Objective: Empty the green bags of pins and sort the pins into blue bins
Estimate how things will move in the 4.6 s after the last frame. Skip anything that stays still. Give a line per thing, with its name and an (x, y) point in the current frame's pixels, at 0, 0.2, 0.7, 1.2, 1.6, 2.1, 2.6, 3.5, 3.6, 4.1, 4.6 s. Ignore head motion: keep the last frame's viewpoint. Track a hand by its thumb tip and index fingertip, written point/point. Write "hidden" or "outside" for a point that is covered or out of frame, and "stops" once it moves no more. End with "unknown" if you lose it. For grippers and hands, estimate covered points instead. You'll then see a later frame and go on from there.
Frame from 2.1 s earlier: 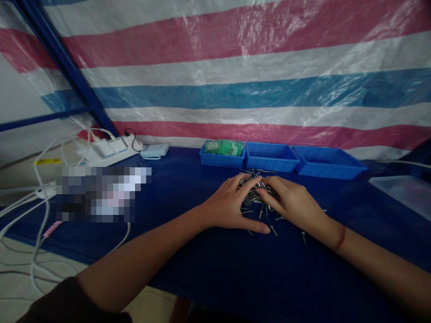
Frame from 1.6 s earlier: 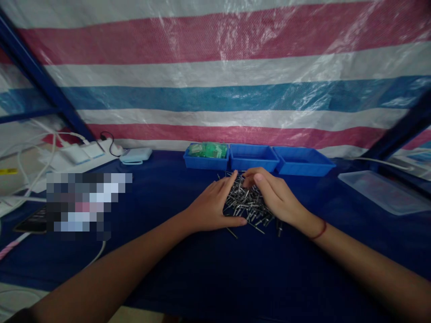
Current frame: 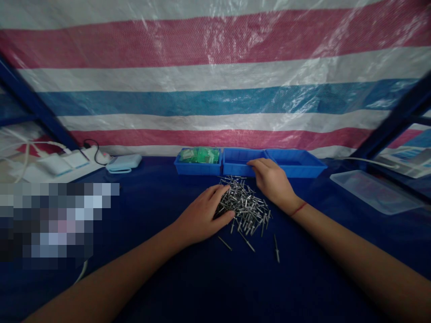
metal pin: hidden hidden hidden hidden hidden hidden (239, 230) (244, 219) (248, 216) (251, 225) hidden
right hand: (256, 170)/(246, 165) (258, 171)/(245, 166) (258, 170)/(247, 168) (276, 164)/(276, 159) (279, 168)/(276, 167) (286, 262)/(279, 242) (246, 236)/(245, 235) (249, 221)/(245, 222) (252, 221)/(247, 214) (257, 228)/(259, 235) (251, 158)/(254, 154)

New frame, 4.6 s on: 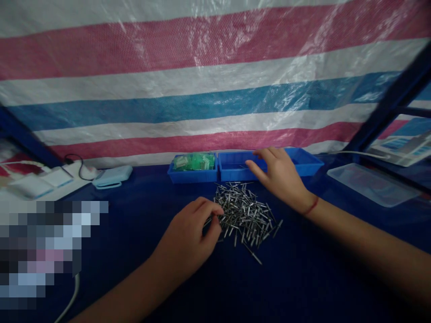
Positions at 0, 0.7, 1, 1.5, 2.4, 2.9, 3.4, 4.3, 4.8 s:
metal pin: hidden (236, 230) (242, 235) (243, 232) (251, 235) (249, 170) hidden hidden hidden
metal pin: hidden hidden hidden hidden hidden hidden (200, 226) (252, 223) (246, 221)
left hand: (216, 219)/(224, 219) (229, 235)/(230, 238) (244, 239)/(246, 236) (243, 236)/(247, 232) (240, 231)/(248, 234) (187, 216)/(197, 214) (193, 228)/(196, 233) (253, 225)/(251, 228) (247, 226)/(244, 224)
right hand: (249, 163)/(252, 158) (248, 236)/(243, 234) (250, 240)/(246, 248) (250, 241)/(245, 249) (258, 238)/(263, 247) (253, 167)/(255, 167) (257, 205)/(255, 211) (255, 225)/(250, 225) (255, 226)/(247, 222)

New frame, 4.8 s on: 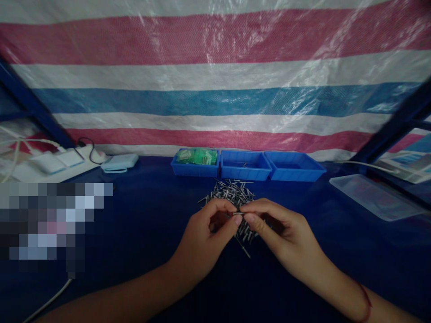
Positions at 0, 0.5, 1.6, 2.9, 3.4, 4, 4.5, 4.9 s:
metal pin: hidden hidden hidden (234, 214) (234, 214) (238, 217) (234, 211) (251, 161)
left hand: (239, 218)/(237, 216) (241, 222)/(244, 216) (204, 228)/(205, 231) (233, 219)/(236, 219) (230, 218)/(237, 215) (227, 212)/(235, 215) (223, 208)/(232, 207) (216, 232)/(213, 233)
right hand: (246, 218)/(239, 214) (243, 221)/(240, 218) (241, 211)/(235, 200) (233, 223)/(229, 230) (232, 222)/(227, 225) (242, 226)/(237, 220) (241, 215)/(242, 219) (255, 154)/(258, 154)

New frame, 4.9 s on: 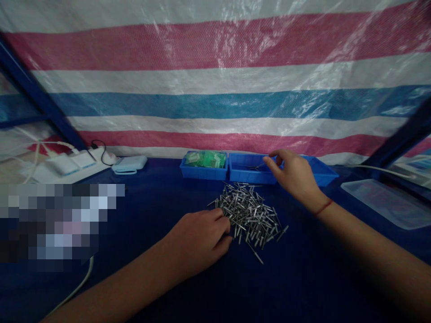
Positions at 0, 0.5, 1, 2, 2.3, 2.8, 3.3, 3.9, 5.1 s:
metal pin: hidden hidden (250, 221) (256, 218) (258, 222) (257, 226) (260, 188) hidden hidden
left hand: (229, 236)/(226, 237) (233, 229)/(231, 235) (245, 223)/(250, 224) (244, 221)/(250, 219) (244, 221)/(252, 220) (245, 220)/(253, 225) (231, 207)/(237, 192) (208, 225)/(201, 228) (243, 228)/(246, 227)
right hand: (266, 158)/(268, 158) (267, 198)/(264, 201) (253, 225)/(248, 234) (258, 226)/(256, 219) (259, 234)/(258, 223) (259, 236)/(257, 226) (265, 195)/(262, 190) (261, 192)/(259, 183) (253, 229)/(252, 223)

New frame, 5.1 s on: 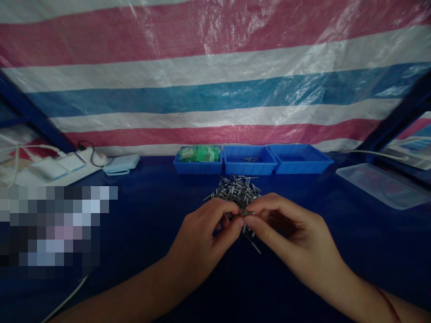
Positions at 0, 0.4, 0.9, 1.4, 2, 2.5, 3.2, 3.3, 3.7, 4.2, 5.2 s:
metal pin: (246, 214) (240, 214) (240, 220) (243, 227) (245, 232) (251, 169) hidden hidden hidden hidden hidden
metal pin: hidden hidden hidden hidden hidden hidden hidden (210, 209) (232, 206) (247, 213) (239, 217)
left hand: (237, 221)/(240, 219) (236, 217)/(237, 218) (242, 223)/(240, 226) (244, 227)/(238, 231) (245, 231)/(237, 234) (234, 215)/(228, 185) (209, 213)/(205, 215) (206, 209)/(205, 214) (228, 210)/(230, 214) (243, 219)/(246, 218) (243, 220)/(243, 219)
right hand: (247, 221)/(245, 214) (248, 220)/(243, 214) (242, 224)/(235, 220) (240, 228)/(229, 224) (242, 228)/(229, 230) (255, 173)/(252, 171) (255, 194)/(251, 191) (254, 200)/(248, 198) (248, 215)/(239, 212) (250, 217)/(247, 220) (242, 222)/(235, 224)

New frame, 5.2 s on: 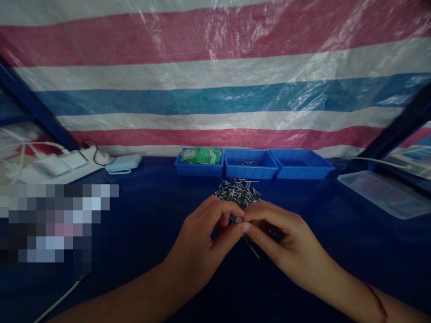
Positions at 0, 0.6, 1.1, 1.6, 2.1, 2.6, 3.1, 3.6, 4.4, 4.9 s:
metal pin: (239, 220) (243, 215) (258, 161) hidden hidden hidden hidden hidden hidden hidden
metal pin: hidden hidden hidden hidden (237, 221) (239, 216) (245, 218) (243, 216) (249, 216) (251, 222)
left hand: (243, 224)/(242, 222) (240, 222)/(245, 210) (205, 192)/(208, 193) (208, 213)/(207, 216) (231, 224)/(232, 227) (239, 223)/(242, 214) (243, 221)/(244, 219) (241, 220)/(241, 217) (239, 218)/(244, 217) (240, 220)/(248, 222)
right hand: (242, 225)/(235, 227) (247, 216)/(243, 216) (259, 159)/(259, 159) (250, 216)/(244, 223) (245, 223)/(242, 230) (245, 221)/(245, 237) (246, 221)/(246, 235) (247, 219)/(243, 220) (251, 223)/(250, 218) (250, 230)/(249, 223)

